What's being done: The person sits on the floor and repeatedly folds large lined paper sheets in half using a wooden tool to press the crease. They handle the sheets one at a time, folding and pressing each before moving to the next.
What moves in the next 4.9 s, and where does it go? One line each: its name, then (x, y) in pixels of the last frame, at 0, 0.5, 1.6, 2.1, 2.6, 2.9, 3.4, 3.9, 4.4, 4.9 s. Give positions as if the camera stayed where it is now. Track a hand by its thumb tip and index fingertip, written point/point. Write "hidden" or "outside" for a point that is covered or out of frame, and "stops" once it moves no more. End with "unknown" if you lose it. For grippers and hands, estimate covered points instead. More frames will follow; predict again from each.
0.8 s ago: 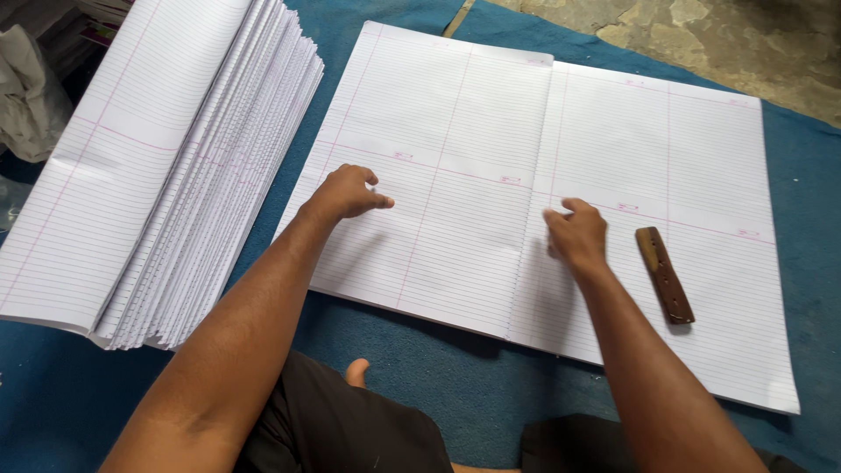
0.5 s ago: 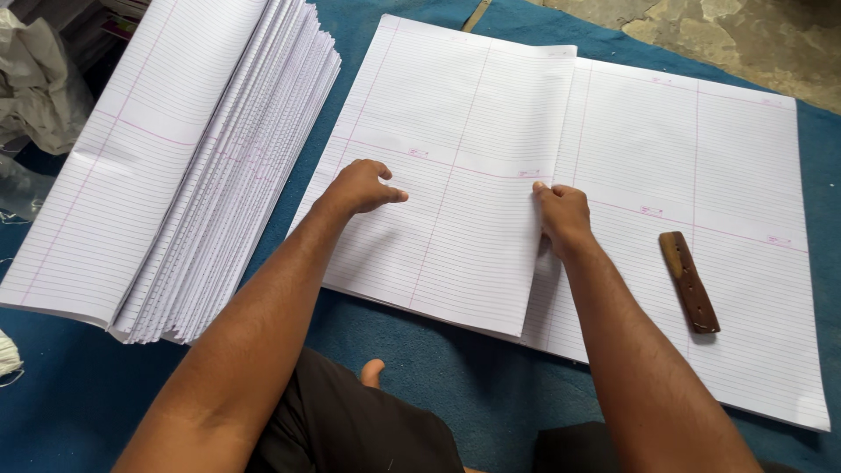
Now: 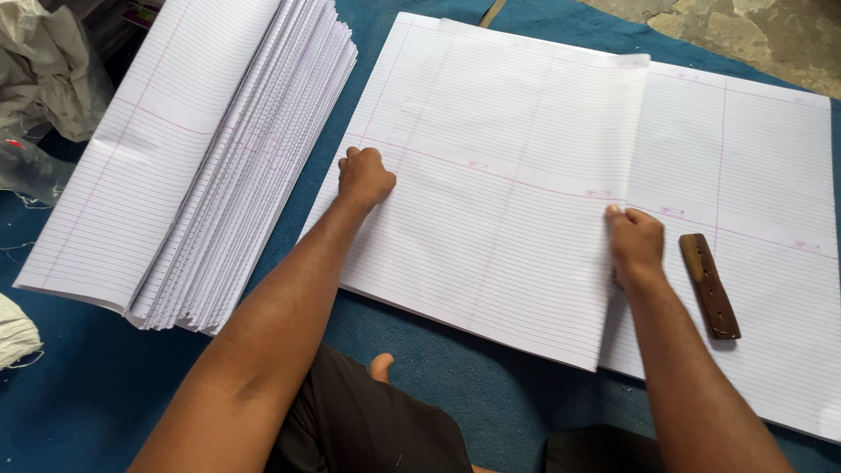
large lined paper sheets: (506, 181) (509, 180) (470, 174) (464, 173) (463, 171) (461, 170) (471, 170) stops
brown wooden creasing tool: (710, 286) (710, 286) (710, 286) (710, 286) (710, 286) (710, 286) (701, 281) (694, 276) (523, 209) (476, 240)
left hand: (386, 179)/(377, 169) (393, 174)/(393, 171) (415, 177)/(399, 175) (409, 176)/(402, 174) (406, 170)/(400, 176) (412, 176)/(415, 182) (437, 214)/(437, 179) (442, 226)/(455, 156) (443, 226)/(457, 156) (436, 228)/(457, 143)
right hand: (610, 205)/(603, 223) (588, 193)/(576, 178) (455, 203)/(486, 164) (443, 197)/(473, 163) (439, 200)/(471, 166) (471, 186)/(487, 160) (642, 245)/(675, 222) (683, 286)/(705, 278) (535, 222)/(525, 190) (492, 261)/(479, 228)

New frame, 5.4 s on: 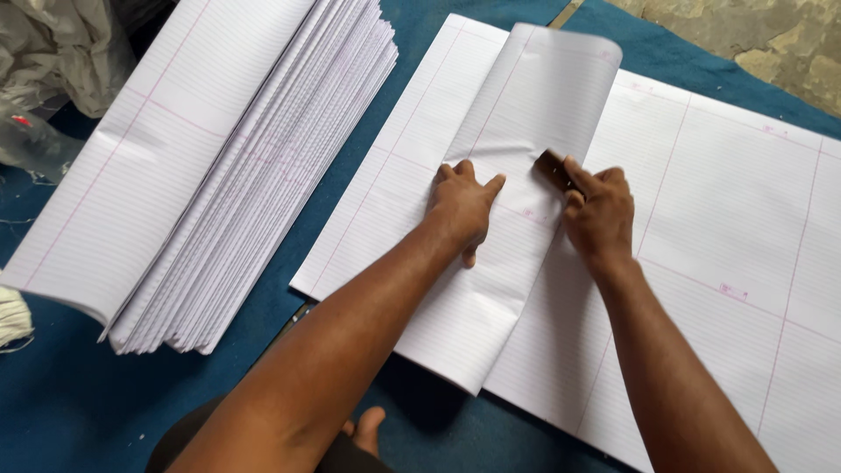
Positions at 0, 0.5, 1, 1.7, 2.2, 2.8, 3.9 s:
brown wooden creasing tool: (562, 179) (606, 88) (610, 85) (558, 209) (518, 325) (516, 399) outside
left hand: (462, 266)/(500, 176) (455, 264)/(495, 172) (453, 262)/(492, 174) (463, 262)/(494, 171) (478, 250)/(459, 181) (480, 251)/(455, 196) (540, 278)/(531, 212)
right hand: (570, 194)/(571, 162) (609, 109)/(617, 75) (615, 105)/(624, 70) (560, 216)/(555, 187) (522, 322)/(509, 290) (522, 386)/(497, 354) outside

